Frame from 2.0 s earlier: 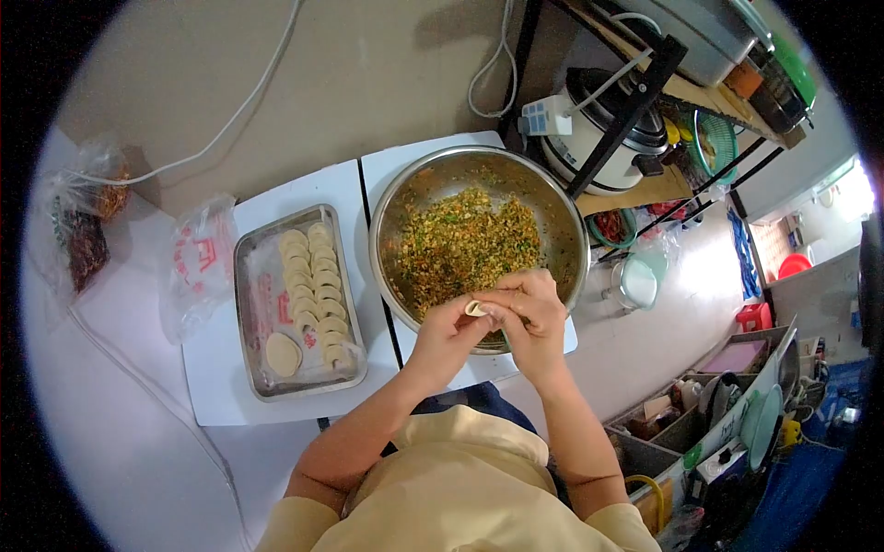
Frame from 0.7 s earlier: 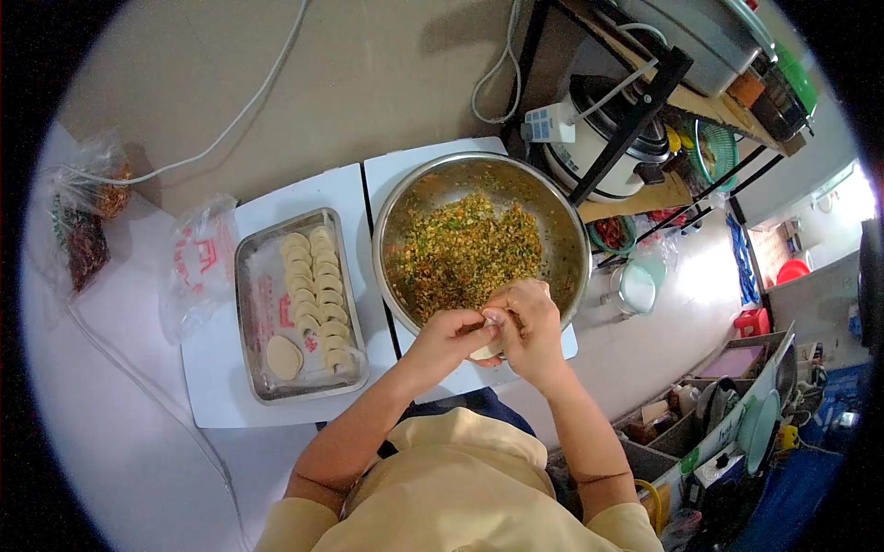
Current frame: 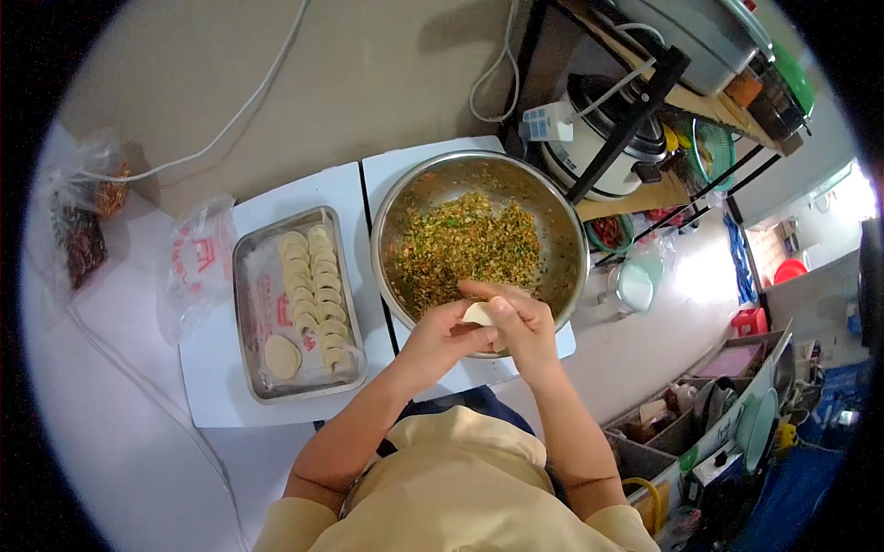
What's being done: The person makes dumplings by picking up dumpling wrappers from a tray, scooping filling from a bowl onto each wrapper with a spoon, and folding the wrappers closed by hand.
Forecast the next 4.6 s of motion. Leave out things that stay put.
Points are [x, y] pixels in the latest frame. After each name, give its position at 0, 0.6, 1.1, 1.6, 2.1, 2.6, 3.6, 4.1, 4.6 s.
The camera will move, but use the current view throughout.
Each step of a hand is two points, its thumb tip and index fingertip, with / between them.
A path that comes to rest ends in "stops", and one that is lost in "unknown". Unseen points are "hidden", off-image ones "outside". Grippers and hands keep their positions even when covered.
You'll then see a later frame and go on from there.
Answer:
crescent dumpling: [481, 316] [478, 307] [471, 305] [439, 308] [377, 349] [296, 294] [269, 252] stops
left hand: [494, 334]/[499, 316] [481, 321]/[488, 306] [474, 316]/[480, 307] [440, 314]/[440, 300] [391, 362]/[391, 327] [297, 302]/[294, 276] [267, 261]/[261, 246] [272, 336]/[269, 331] [286, 357]/[280, 339]
right hand: [480, 309]/[469, 301] [504, 311]/[505, 324] [497, 318]/[496, 337] [465, 327]/[464, 344] [378, 345]/[374, 333] [346, 365]/[326, 333] [457, 376]/[454, 358] [524, 359]/[519, 345] [547, 370]/[539, 356]

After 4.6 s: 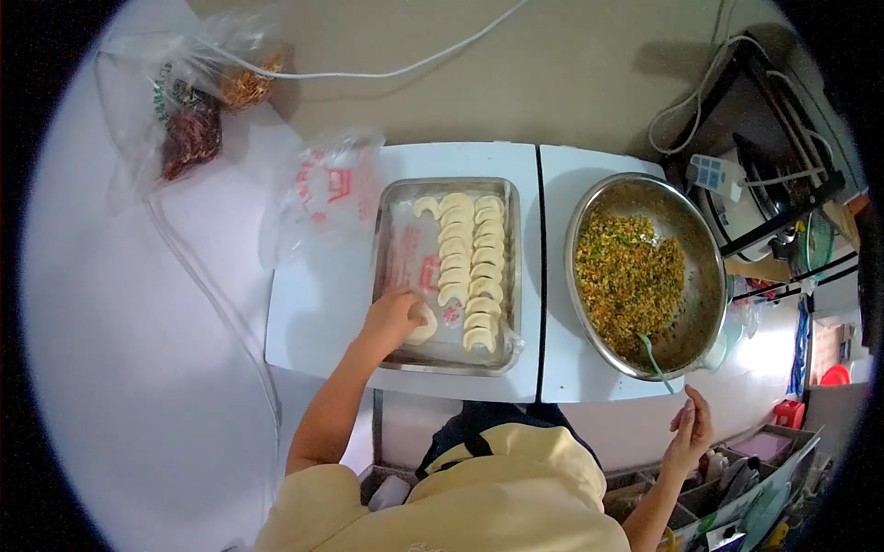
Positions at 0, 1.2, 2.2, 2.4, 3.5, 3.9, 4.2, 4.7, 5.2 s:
dumpling wrapper: [420, 323] [421, 324] [550, 335] [545, 334] [635, 315] [645, 304] [637, 297] [619, 313] [613, 323]
mint green plastic spoon: [655, 363] [655, 365] [644, 356] [639, 361] [679, 345] [646, 333] [643, 342] [677, 362] [659, 359]
left hand: [422, 323]/[419, 302] [419, 322]/[414, 316] [537, 320]/[548, 311] [531, 323]/[543, 313] [628, 299]/[642, 294] [632, 287]/[652, 285] [627, 282]/[644, 279] [630, 324]/[631, 300] [617, 306]/[625, 304]
right hand: [692, 402]/[687, 388] [659, 396]/[665, 367] [662, 363]/[658, 358] [655, 373]/[651, 366] [711, 367]/[698, 355] [639, 397]/[653, 372] [650, 406]/[649, 380] [696, 378]/[689, 370] [671, 372]/[668, 363]

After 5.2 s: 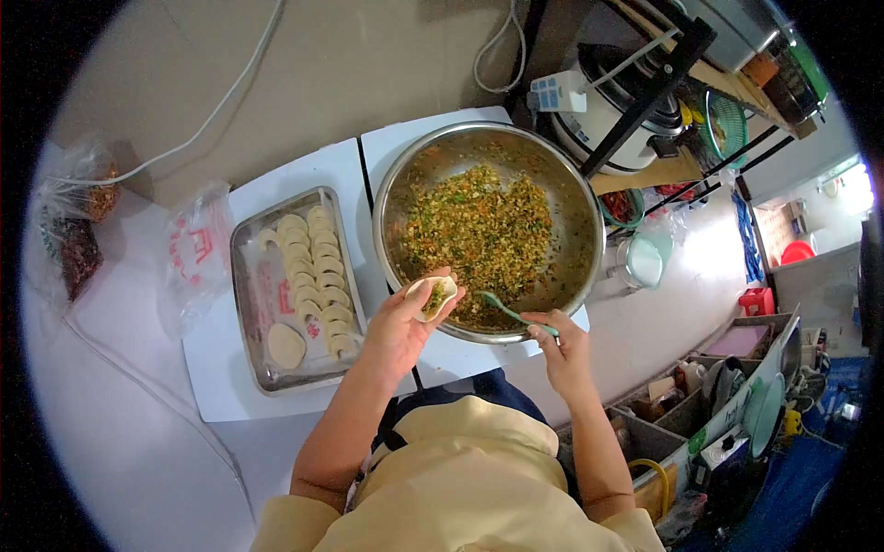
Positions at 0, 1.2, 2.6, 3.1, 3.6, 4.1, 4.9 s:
dumpling wrapper: [434, 298] [470, 293] [479, 301] [497, 320] [500, 324] [493, 325] [498, 312]
mint green plastic spoon: [519, 316] [550, 313] [538, 330] stops
left hand: [424, 281]/[446, 272] [456, 274]/[481, 265] [457, 272]/[501, 272] [509, 351]/[513, 284] [508, 342]/[518, 294] [500, 333]/[511, 294] [496, 325]/[508, 284]
right hand: [534, 328]/[529, 318] [576, 358]/[573, 340] [521, 316]/[528, 305] [512, 338]/[519, 315] [514, 341]/[514, 313] [502, 327]/[507, 309] [512, 325]/[520, 303]

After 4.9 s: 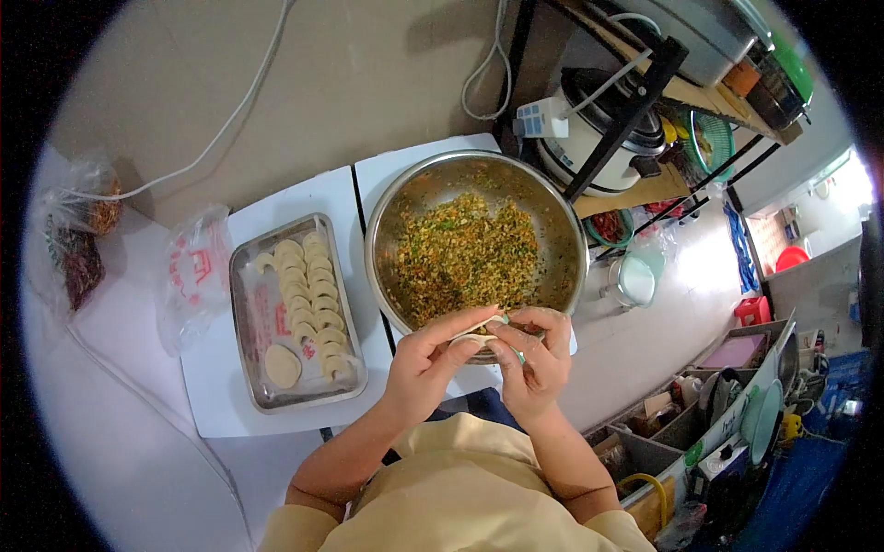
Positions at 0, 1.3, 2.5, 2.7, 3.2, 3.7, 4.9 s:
dumpling wrapper: [478, 333] [491, 313] [509, 313] [509, 316] [508, 318] [501, 322] [493, 315]
left hand: [476, 345]/[487, 306] [489, 317]/[501, 294] [513, 316]/[510, 297] [513, 320]/[510, 305] [516, 323]/[512, 310] [519, 330]/[507, 283] [512, 322]/[500, 263]
right hand: [491, 345]/[497, 324] [510, 318]/[517, 304] [533, 314]/[535, 305] [535, 313]/[536, 297] [529, 319]/[533, 310] [520, 316]/[521, 307] [508, 311]/[503, 299]

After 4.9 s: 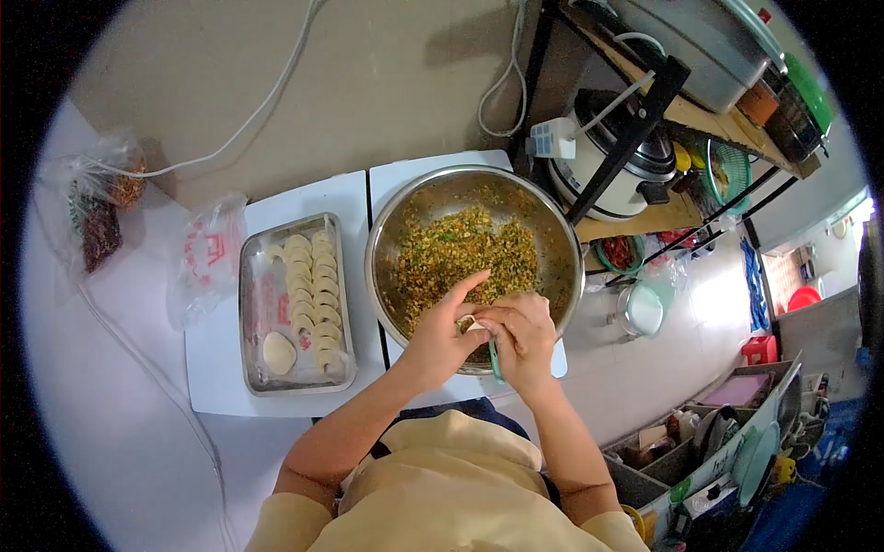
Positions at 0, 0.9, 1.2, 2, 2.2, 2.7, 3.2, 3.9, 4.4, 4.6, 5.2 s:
dumpling wrapper: [472, 326] [484, 309] [490, 313] [492, 324] [489, 327] [490, 335] [482, 340] [482, 329] [469, 321] [468, 315] [454, 317]
left hand: [491, 335]/[486, 277] [495, 325]/[499, 313] [496, 328]/[503, 314] [498, 331]/[507, 325] [497, 334]/[503, 329] [494, 332]/[497, 333] [489, 331]/[497, 331] [485, 339]/[495, 332] [481, 338]/[491, 321] [471, 328]/[481, 313] [457, 330]/[466, 324]
right hand: [487, 323]/[483, 311] [505, 310]/[502, 296] [500, 328]/[494, 307] [507, 312]/[504, 304] [498, 318]/[495, 311] [497, 316]/[493, 304] [493, 315]/[490, 310] [482, 315]/[475, 312] [484, 310]/[471, 308] [516, 301]/[505, 311] [475, 330]/[483, 347]

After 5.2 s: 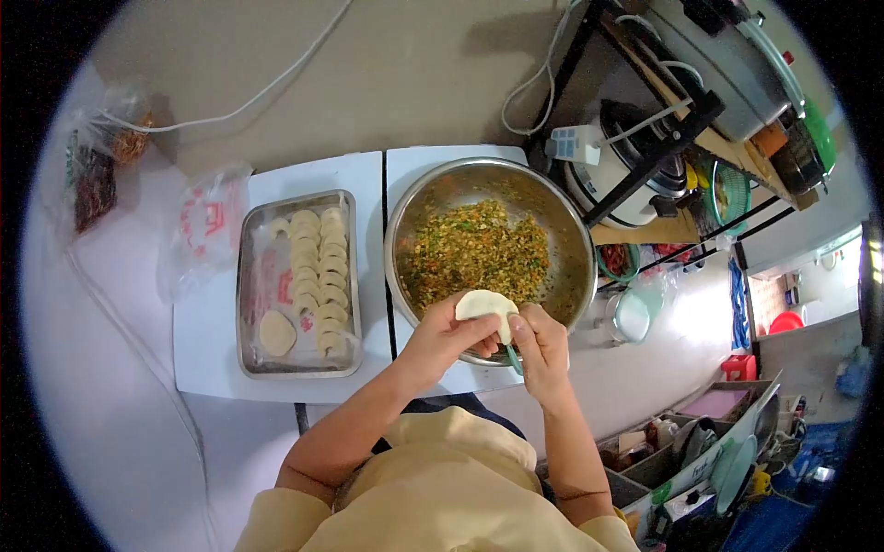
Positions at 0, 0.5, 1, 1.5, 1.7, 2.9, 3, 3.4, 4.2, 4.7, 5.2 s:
dumpling wrapper: [488, 306] [464, 308] [407, 341] [310, 285] [274, 249] [280, 238] stops
dumpling wrapper: [276, 333] [276, 333] [276, 333] [276, 333] [276, 333] [280, 332] [278, 332] [274, 332] [376, 321] [390, 315] [432, 316]
mint green plastic spoon: [514, 359] [514, 359] [514, 359] [514, 359] [514, 359] [514, 359] [514, 359] [509, 348] [501, 332] [489, 323] [534, 319]
left hand: [495, 319]/[500, 314] [466, 315]/[471, 305] [419, 360]/[427, 315] [314, 294]/[316, 271] [271, 251]/[268, 240] [275, 338]/[263, 326] [274, 338]/[262, 328] [268, 336]/[263, 327] [353, 309]/[371, 302] [371, 301]/[387, 292] [422, 306]/[435, 298]
right hand: [510, 320]/[513, 338] [489, 330]/[486, 343] [416, 337]/[414, 325] [366, 358]/[355, 321] [434, 362]/[440, 329] [555, 355]/[546, 359] [552, 356]/[544, 360] [514, 378]/[509, 349] [516, 338]/[512, 333] [508, 322]/[498, 322] [574, 325]/[556, 322]

